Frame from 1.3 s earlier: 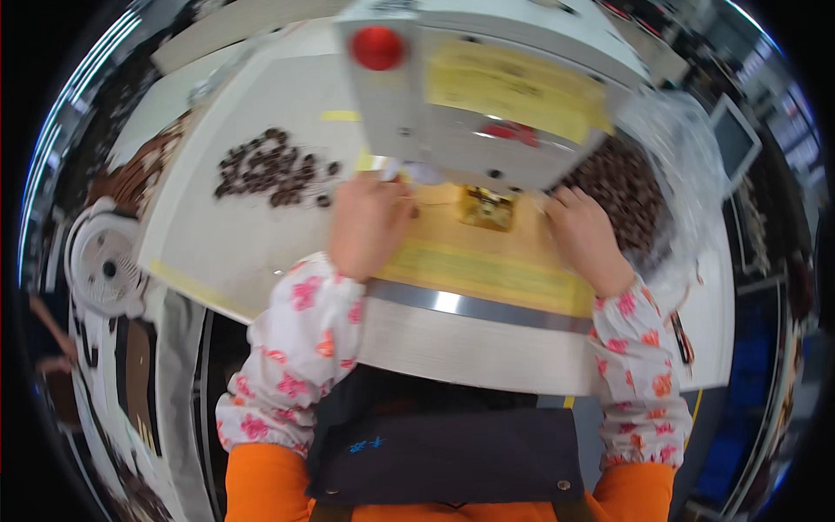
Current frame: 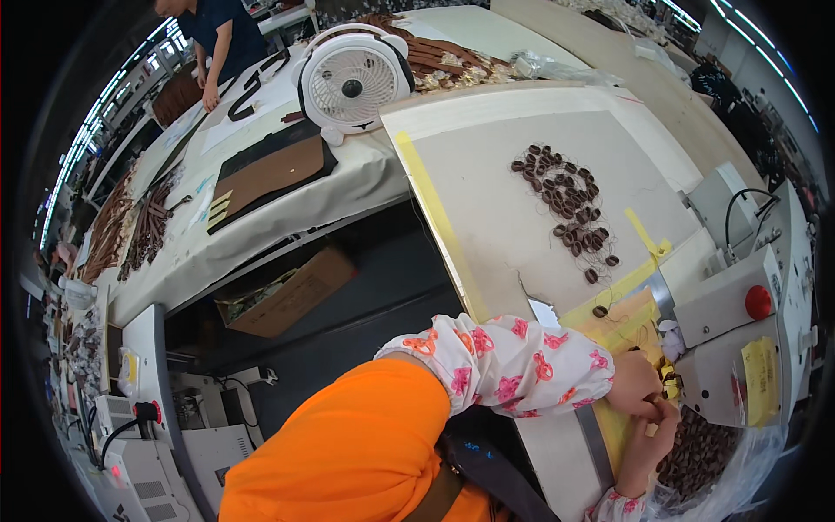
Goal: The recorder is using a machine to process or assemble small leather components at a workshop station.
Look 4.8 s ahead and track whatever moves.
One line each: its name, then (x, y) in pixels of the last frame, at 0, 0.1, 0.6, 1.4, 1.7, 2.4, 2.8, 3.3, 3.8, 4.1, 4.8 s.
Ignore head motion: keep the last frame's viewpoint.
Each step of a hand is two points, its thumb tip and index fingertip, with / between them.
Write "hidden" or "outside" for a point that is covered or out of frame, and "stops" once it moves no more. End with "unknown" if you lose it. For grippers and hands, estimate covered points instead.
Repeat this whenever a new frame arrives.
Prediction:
small brown leather loop: hidden hidden hidden (645, 390) (647, 383) (650, 385) (648, 379) (651, 381) (629, 422) (610, 426) (648, 389)
left hand: (650, 417)/(635, 401) (649, 420)/(635, 404) (642, 413)/(639, 399) (641, 388)/(643, 380) (639, 378)/(639, 365) (646, 377)/(644, 367) (643, 371)/(637, 361) (646, 377)/(646, 363) (619, 412)/(626, 417) (633, 401)/(638, 402) (644, 384)/(630, 369)
right hand: (648, 413)/(659, 404) (646, 416)/(658, 404) (642, 410)/(651, 402) (642, 399)/(651, 398) (653, 397)/(656, 397) (657, 397)/(661, 401) (655, 391)/(660, 398) (654, 394)/(657, 400) (636, 403)/(637, 406) (605, 431)/(610, 426) (656, 399)/(659, 401)

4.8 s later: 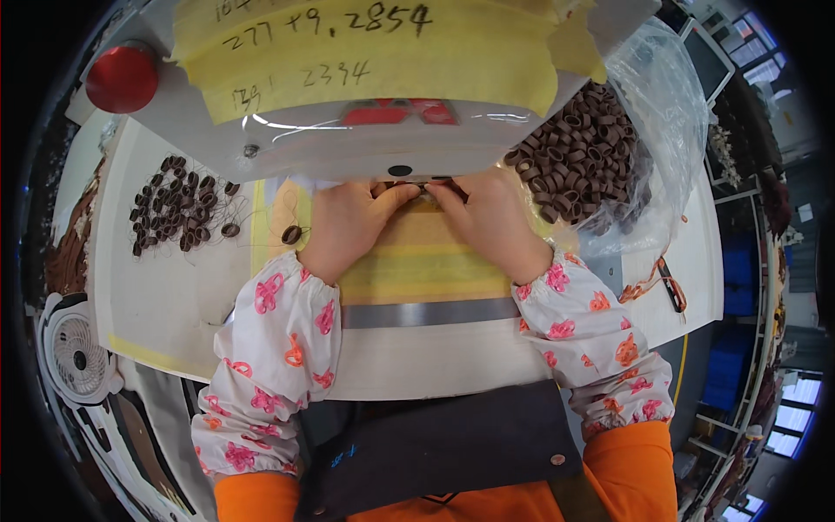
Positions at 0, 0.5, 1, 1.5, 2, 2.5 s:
small brown leather loop: (423, 188) (421, 189) (414, 185) (418, 179) (311, 208) (317, 220)
left hand: (413, 191)/(387, 197) (406, 186)/(397, 184) (403, 187)/(392, 194) (416, 181)/(392, 192) (294, 214)/(283, 221) (297, 232)/(295, 231)
right hand: (440, 186)/(445, 183) (439, 184)/(447, 181) (432, 181)/(445, 178) (434, 182)/(447, 181) (466, 230)/(482, 228) (668, 270)/(670, 263)

